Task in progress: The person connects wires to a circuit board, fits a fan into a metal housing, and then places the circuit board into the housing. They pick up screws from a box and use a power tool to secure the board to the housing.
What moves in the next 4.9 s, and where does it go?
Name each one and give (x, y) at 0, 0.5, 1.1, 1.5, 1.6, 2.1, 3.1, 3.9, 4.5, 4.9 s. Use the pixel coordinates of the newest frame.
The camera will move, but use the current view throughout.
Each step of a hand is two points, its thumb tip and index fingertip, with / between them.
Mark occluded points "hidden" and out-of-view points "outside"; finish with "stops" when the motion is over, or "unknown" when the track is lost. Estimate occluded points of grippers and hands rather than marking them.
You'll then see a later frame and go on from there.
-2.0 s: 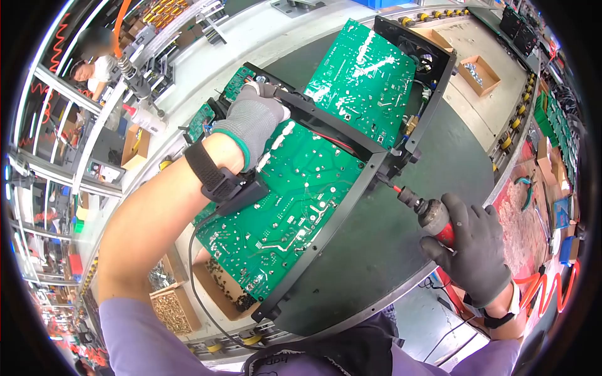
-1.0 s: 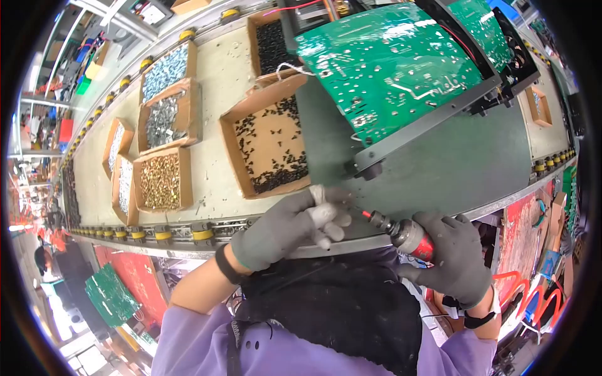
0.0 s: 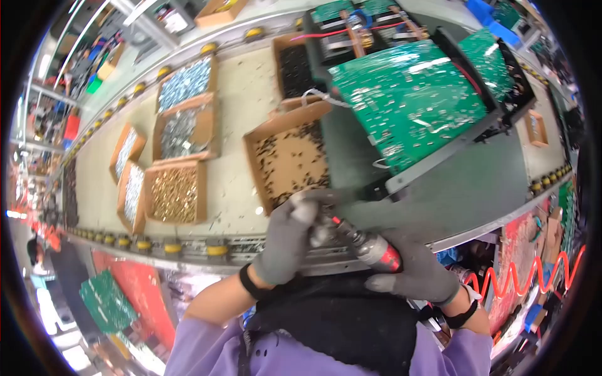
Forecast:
red and silver pneumatic screwdriver: (374, 251) (388, 244) (392, 261) (440, 242) (440, 243) (440, 242) (511, 242) (528, 179) (526, 185) (528, 184)
black metal housing with mounted green board: (414, 108) (414, 108) (414, 108) (414, 108) (414, 108) (414, 108) (414, 108) (414, 108) (414, 108) (335, 104)
green circuit board: (487, 64) (487, 64) (487, 64) (487, 64) (487, 64) (487, 64) (487, 64) (441, 61) (443, 56) (443, 56)
left hand: (303, 197)/(324, 197) (288, 86)/(290, 83) (268, 207)/(271, 191) (270, 218)/(271, 205) (270, 218)/(269, 205) (266, 226)/(267, 211) (443, 205)/(437, 196) (454, 14)/(438, 31) (469, 68)/(458, 52) (428, 70)/(411, 53)
right hand: (369, 285)/(376, 232) (389, 273)/(393, 231) (387, 292)/(392, 246) (439, 270)/(444, 229) (441, 272)/(445, 231) (442, 267)/(440, 224) (501, 265)/(506, 232) (528, 193)/(519, 177) (526, 199)/(516, 185) (528, 200)/(519, 183)

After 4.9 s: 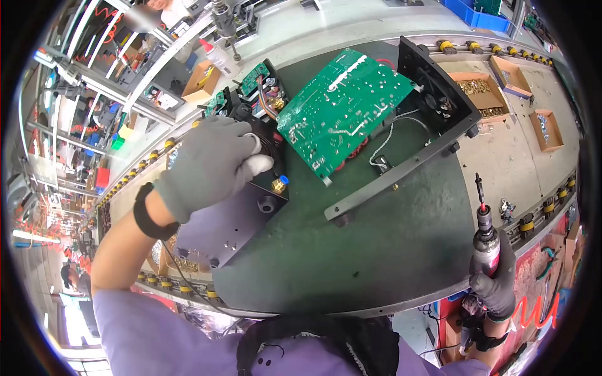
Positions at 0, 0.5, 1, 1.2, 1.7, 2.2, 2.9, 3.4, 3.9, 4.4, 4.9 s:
red and silver pneumatic screwdriver: (486, 246) (492, 257) (488, 252) (493, 245) (474, 270) (445, 303) (411, 306) (384, 288) (383, 281) (387, 281) (390, 279)
black metal housing with mounted green board: (230, 202) (244, 200) (231, 195) (220, 195) (212, 198) stops
black metal housing with fan: (423, 146) (423, 146) (423, 146) (423, 146) (423, 146) (423, 146) (423, 146) (423, 146) (400, 166) (400, 164) (404, 162)
green circuit board: (344, 111) (344, 111) (344, 111) (344, 111) (339, 112) (340, 113) (353, 113) (361, 122) (363, 124) (363, 119) (367, 119)
left hand: (272, 169)/(251, 159) (242, 259)/(219, 217) (216, 253)/(198, 225) (207, 253)/(186, 221) (312, 157)/(315, 144) (323, 139)/(329, 134) (337, 156)/(350, 141) (342, 156)/(358, 148) stops
right hand: (471, 276)/(480, 240) (481, 293)/(484, 246) (479, 288)/(484, 244) (484, 282)/(489, 227) (457, 305)/(472, 261) (419, 334)/(442, 289) (382, 331)/(411, 291) (361, 312)/(391, 280) (362, 306)/(392, 276) (365, 306)/(396, 278) (371, 302)/(408, 273)

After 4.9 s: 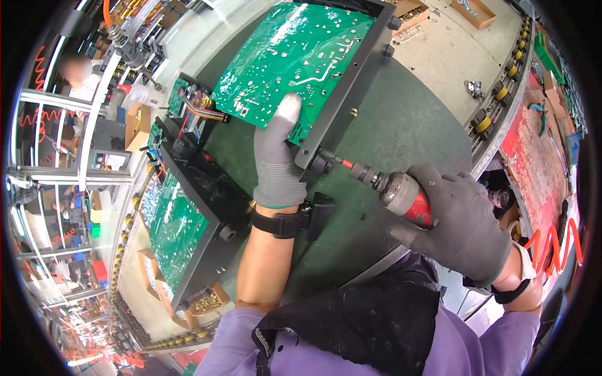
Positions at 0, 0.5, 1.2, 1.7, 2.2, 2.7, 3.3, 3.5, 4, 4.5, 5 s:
red and silver pneumatic screwdriver: (403, 195) (433, 227) (423, 243) (425, 242) (423, 240) (483, 173) (472, 93) (472, 87) (457, 74) (450, 68) (450, 60)
black metal housing with fan: (350, 85) (335, 98) (335, 98) (335, 98) (335, 98) (335, 98) (325, 90) (326, 91) (316, 103) (316, 101) (322, 101)
green circuit board: (293, 66) (283, 76) (283, 76) (283, 76) (283, 76) (283, 76) (293, 69) (295, 66) (277, 77) (280, 74) (285, 74)
left hand: (286, 99)/(299, 89) (240, 140)/(278, 127) (353, 220)/(362, 211) (357, 219)/(360, 211) (359, 217)/(361, 210) (326, 38)/(312, 6) outside/(317, 1) outside (288, 2)/outside outside outside
right hand: (398, 231)/(417, 177) (429, 268)/(439, 205) (422, 273)/(430, 224) (423, 272)/(432, 223) (422, 269)/(429, 221) (474, 216)/(483, 152) (477, 124)/(474, 86) (477, 115)/(473, 78) (466, 104)/(463, 68) (462, 99)/(460, 65) (463, 90)/(459, 46)

